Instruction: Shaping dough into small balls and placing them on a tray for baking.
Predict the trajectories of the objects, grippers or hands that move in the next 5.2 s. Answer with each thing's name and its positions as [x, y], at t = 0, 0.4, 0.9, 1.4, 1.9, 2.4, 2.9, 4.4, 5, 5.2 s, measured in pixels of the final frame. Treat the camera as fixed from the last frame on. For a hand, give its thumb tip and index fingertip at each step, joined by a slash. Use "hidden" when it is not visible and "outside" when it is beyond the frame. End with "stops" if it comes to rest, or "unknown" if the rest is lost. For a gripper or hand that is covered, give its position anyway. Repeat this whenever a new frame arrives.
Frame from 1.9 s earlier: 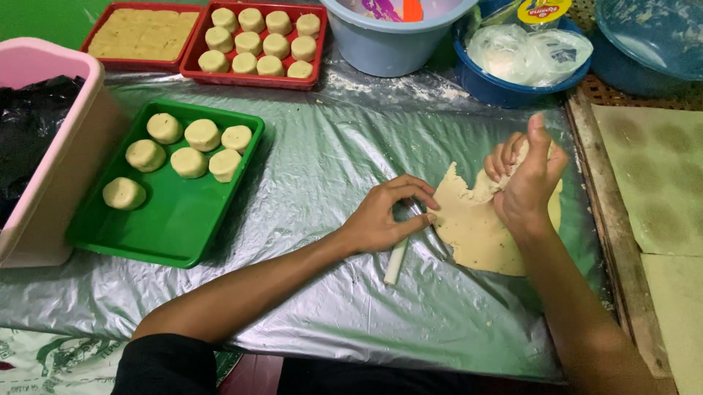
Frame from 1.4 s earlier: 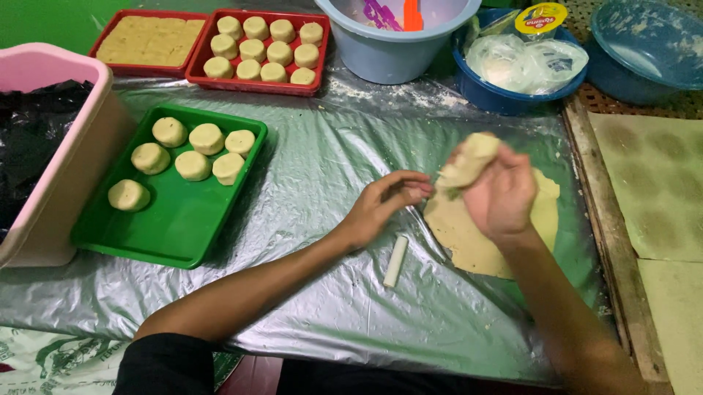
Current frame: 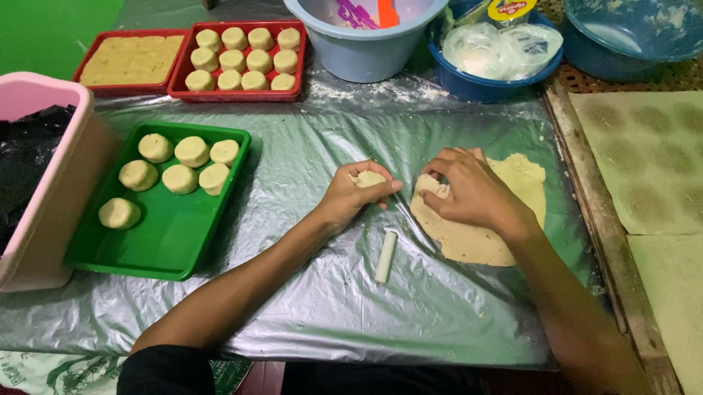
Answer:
small lump of pale yellow dough: [370, 180] [370, 187] [372, 189] [372, 180] [370, 178] [356, 184] [397, 207] [356, 182] [373, 195] [373, 187]
left hand: [397, 186]/[392, 179] [395, 183]/[400, 178] [396, 185]/[399, 179] [389, 171]/[397, 160] [390, 175]/[397, 164] [374, 155]/[366, 203] [348, 152]/[415, 164] [391, 174]/[376, 193] [378, 171]/[389, 188] [390, 173]/[389, 178]
right hand: [422, 196]/[425, 180] [424, 189]/[418, 179] [445, 161]/[436, 148] [403, 182]/[396, 158] [401, 176]/[397, 155] [406, 174]/[399, 163] [365, 209]/[372, 173] [379, 216]/[390, 136] [399, 175]/[396, 159] [411, 162]/[405, 153]

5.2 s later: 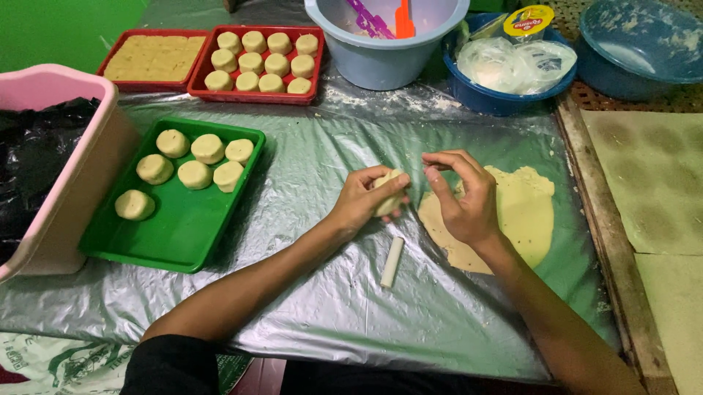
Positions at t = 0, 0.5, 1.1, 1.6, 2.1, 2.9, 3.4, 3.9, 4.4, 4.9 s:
left hand: [406, 178]/[404, 183] [415, 189]/[402, 201] [405, 205]/[387, 215] [405, 201]/[389, 214] [411, 202]/[389, 218] [408, 204]/[389, 208] [401, 186]/[389, 215] [401, 195]/[395, 212] stops
right hand: [430, 168]/[423, 159] [431, 170]/[419, 167] [398, 205]/[396, 185] [399, 197]/[397, 191] [405, 190]/[406, 185] [402, 196]/[397, 181] [413, 190]/[403, 186] [470, 161]/[466, 159] [477, 189]/[468, 182] [467, 197]/[463, 167]

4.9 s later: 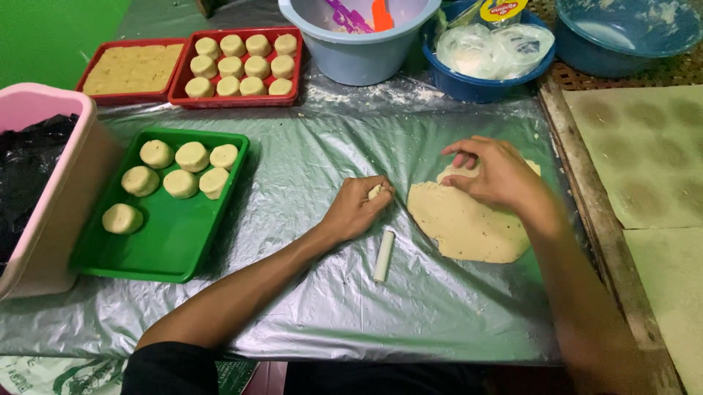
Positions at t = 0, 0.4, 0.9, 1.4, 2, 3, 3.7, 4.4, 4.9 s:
small lump of pale yellow dough: [376, 192] [376, 193] [375, 192] [379, 201] [382, 209] [381, 186] [397, 199] [402, 195] [404, 189]
left hand: [390, 192]/[386, 204] [394, 185]/[385, 200] [397, 187]/[383, 202] [378, 181]/[387, 194] [382, 192]/[391, 207] [394, 203]/[388, 173] [399, 192]/[390, 160] [410, 206]/[399, 165] [402, 197]/[390, 160]
right hand: [453, 185]/[447, 156] [451, 184]/[453, 155] [444, 180]/[451, 151] [443, 163]/[442, 142] [445, 160]/[445, 148] [445, 158]/[446, 146] [383, 221]/[372, 159] [389, 207]/[378, 174] [387, 208]/[387, 167]

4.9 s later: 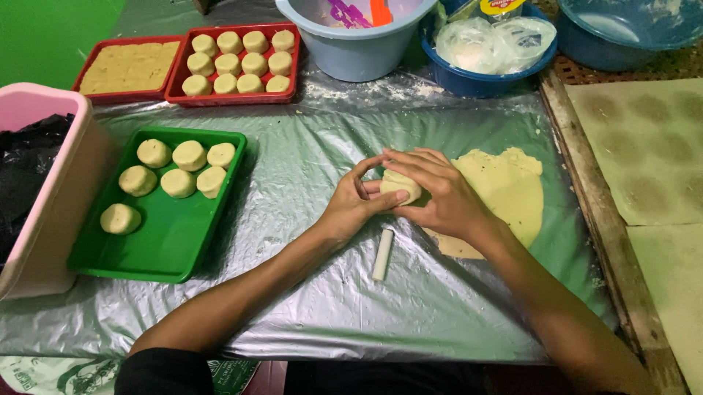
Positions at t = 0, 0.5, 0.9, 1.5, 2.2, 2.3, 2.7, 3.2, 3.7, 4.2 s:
small lump of pale yellow dough: [401, 187] [396, 190] [388, 185] [383, 190] [383, 182] [388, 185] [387, 195] [379, 184] [381, 186] [376, 191]
left hand: [399, 194]/[387, 158] [403, 191]/[405, 186] [397, 188]/[396, 179] [396, 185]/[393, 192] [397, 181]/[394, 187] [407, 187]/[402, 190] [400, 197]/[393, 204] [391, 169]/[389, 187] [398, 195]/[397, 194] [407, 204]/[400, 198]
right hand: [384, 206]/[383, 164] [393, 193]/[378, 173] [387, 199]/[381, 160] [390, 218]/[375, 160] [391, 200]/[379, 164] [379, 224]/[375, 151] [378, 211]/[370, 168] [378, 205]/[383, 146] [383, 200]/[374, 156] [381, 220]/[363, 164]

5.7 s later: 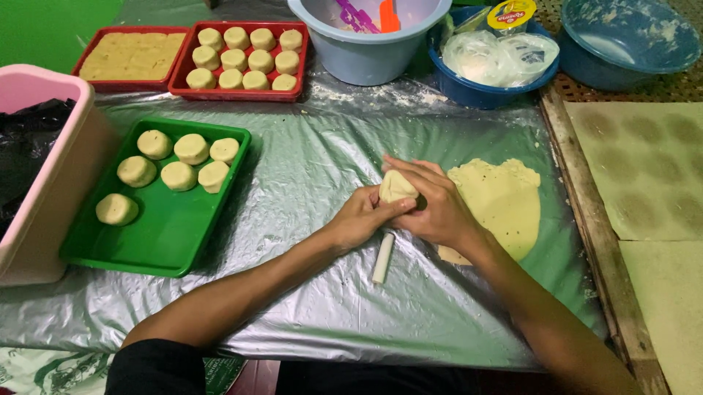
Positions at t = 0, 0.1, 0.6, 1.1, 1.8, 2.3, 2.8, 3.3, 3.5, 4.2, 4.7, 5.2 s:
small lump of pale yellow dough: [398, 189] [396, 183] [394, 193] [393, 193] [393, 193] [396, 190] [381, 182] [388, 183] [391, 187] [381, 178] [390, 183] [385, 197]
left hand: [408, 204]/[408, 205] [407, 195]/[409, 198] [398, 186]/[403, 198] [391, 180]/[391, 202] [386, 182]/[387, 207] [386, 189]/[390, 204] [401, 184]/[402, 179] [407, 191]/[406, 182] [407, 195]/[409, 184] [384, 169]/[392, 172] [393, 177]/[400, 180] [393, 183]/[406, 187]
right hand: [384, 215]/[383, 172] [390, 213]/[389, 153] [386, 207]/[385, 176] [381, 211]/[381, 163] [385, 214]/[385, 168] [386, 214]/[386, 164] [419, 175]/[394, 153] [420, 170]/[394, 156] [419, 171]/[394, 156] [408, 192]/[393, 164] [400, 198]/[391, 169] [396, 199]/[380, 175]

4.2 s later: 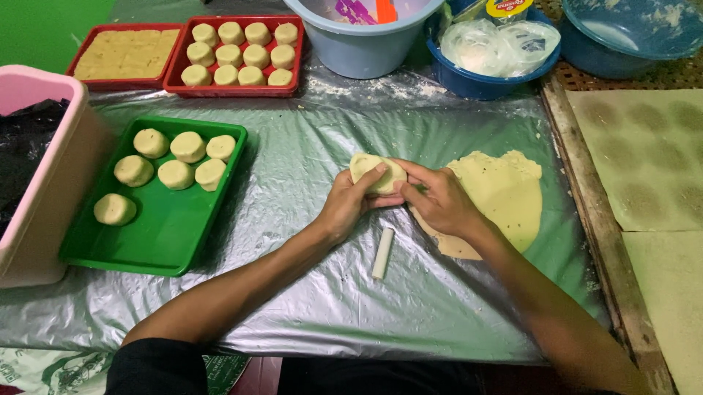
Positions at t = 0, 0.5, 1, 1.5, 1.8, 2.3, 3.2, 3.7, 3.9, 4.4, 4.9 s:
small lump of pale yellow dough: [378, 174] [387, 180] [382, 194] [347, 174] [370, 186] [370, 187] [369, 190] [374, 195] [376, 197] [367, 196] [356, 195]
left hand: [381, 166]/[389, 168] [389, 174]/[398, 176] [390, 180]/[404, 184] [377, 167]/[362, 189] [377, 167]/[378, 191] [368, 159]/[418, 183] [397, 189]/[399, 190] [365, 152]/[363, 203] [348, 146]/[392, 159] [343, 157]/[401, 146] [315, 142]/[338, 86]
right hand: [405, 188]/[389, 161] [397, 195]/[388, 166] [394, 196]/[376, 172] [395, 184]/[387, 159] [375, 208]/[377, 160] [395, 182]/[390, 174] [364, 202]/[372, 146] [373, 199]/[373, 160] [356, 211]/[360, 171] [341, 263]/[337, 193] [365, 185]/[363, 120]

